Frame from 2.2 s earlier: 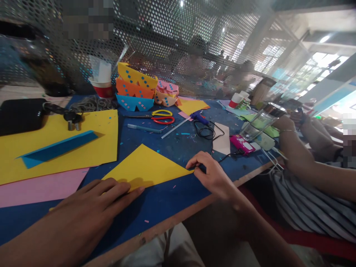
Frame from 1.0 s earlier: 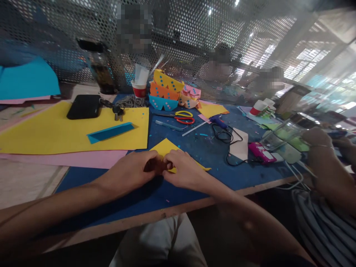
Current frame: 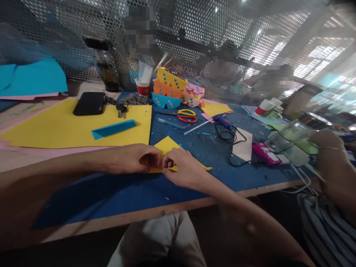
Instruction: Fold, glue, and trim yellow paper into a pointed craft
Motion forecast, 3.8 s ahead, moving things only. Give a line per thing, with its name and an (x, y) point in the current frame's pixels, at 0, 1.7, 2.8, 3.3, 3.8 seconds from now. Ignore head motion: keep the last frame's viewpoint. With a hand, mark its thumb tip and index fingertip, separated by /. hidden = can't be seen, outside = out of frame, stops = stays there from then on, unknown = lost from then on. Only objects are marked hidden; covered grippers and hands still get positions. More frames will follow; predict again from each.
left hand: (148, 170)/(152, 168) (125, 167)/(130, 164) (120, 169)/(121, 174) (123, 172)/(135, 163) (115, 167)/(133, 167)
right hand: (166, 170)/(165, 170) (168, 170)/(166, 170) (150, 175)/(140, 175) (139, 176)/(128, 175) (136, 174)/(120, 174)

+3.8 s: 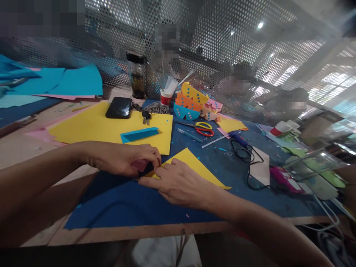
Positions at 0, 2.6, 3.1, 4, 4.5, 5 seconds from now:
left hand: (138, 172)/(154, 175) (145, 169)/(147, 172) unknown
right hand: (156, 182)/(141, 180) (215, 190)/(204, 190) (231, 188)/(220, 189) (202, 181)/(203, 187) (199, 186)/(201, 189) (199, 182)/(202, 187)

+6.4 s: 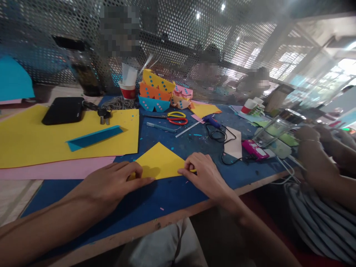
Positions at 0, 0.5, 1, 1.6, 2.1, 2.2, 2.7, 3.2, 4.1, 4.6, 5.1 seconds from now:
left hand: (125, 177)/(152, 179) (126, 190)/(153, 184) (125, 189)/(153, 183) (130, 189)/(158, 180) (130, 187)/(158, 179) (130, 186)/(159, 179) (135, 188)/(159, 179) (132, 191)/(159, 179) (131, 192)/(158, 181) (129, 190)/(158, 180) (132, 189)/(160, 179)
right hand: (178, 170)/(186, 172) (183, 169)/(187, 171) (190, 168)/(187, 166) (196, 167)/(189, 166) (197, 169)/(190, 168) (197, 168)/(190, 168) (170, 180)/(162, 181) (169, 181)/(164, 181) (190, 177)/(177, 178) (207, 173)/(191, 174) (199, 177)/(183, 174)

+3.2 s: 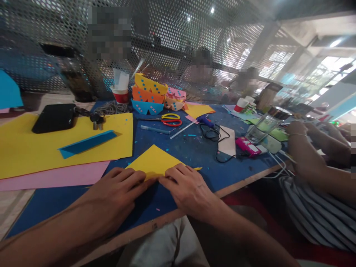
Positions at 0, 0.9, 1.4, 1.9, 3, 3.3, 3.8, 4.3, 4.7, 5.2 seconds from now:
left hand: (128, 195)/(155, 181) (127, 196)/(154, 183) (125, 194)/(154, 182) (128, 193)/(156, 181) (123, 196)/(147, 186) (110, 196)/(136, 187) (108, 201)/(134, 189) (126, 180)/(121, 186) (126, 180)/(119, 184) (125, 180)/(125, 182)
right hand: (165, 182)/(160, 183) (185, 176)/(173, 179) (202, 172)/(186, 174) (194, 176)/(178, 175) (177, 186)/(158, 181) stops

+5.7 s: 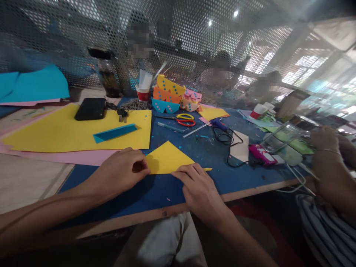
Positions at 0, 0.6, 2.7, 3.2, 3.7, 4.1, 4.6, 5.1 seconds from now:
left hand: (147, 168)/(143, 171) (139, 171)/(141, 169) (120, 168)/(136, 171) (120, 168)/(137, 171) (125, 165)/(136, 168) (137, 168)/(140, 173) (138, 172)/(142, 174) (138, 175)/(141, 180)
right hand: (189, 182)/(171, 175) (189, 182)/(170, 175) (162, 261)/(156, 251) unknown

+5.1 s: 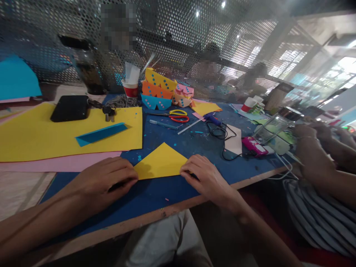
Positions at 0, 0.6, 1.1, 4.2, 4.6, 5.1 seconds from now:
left hand: (133, 178)/(136, 182) (135, 174)/(137, 175) (129, 175)/(143, 177) (132, 175)/(145, 175) (134, 176)/(143, 176) (139, 172)/(138, 176)
right hand: (181, 171)/(180, 175) (181, 167)/(185, 170) (181, 168)/(189, 170) (191, 176)/(185, 175) (178, 168)/(182, 172) (178, 170)/(184, 171)

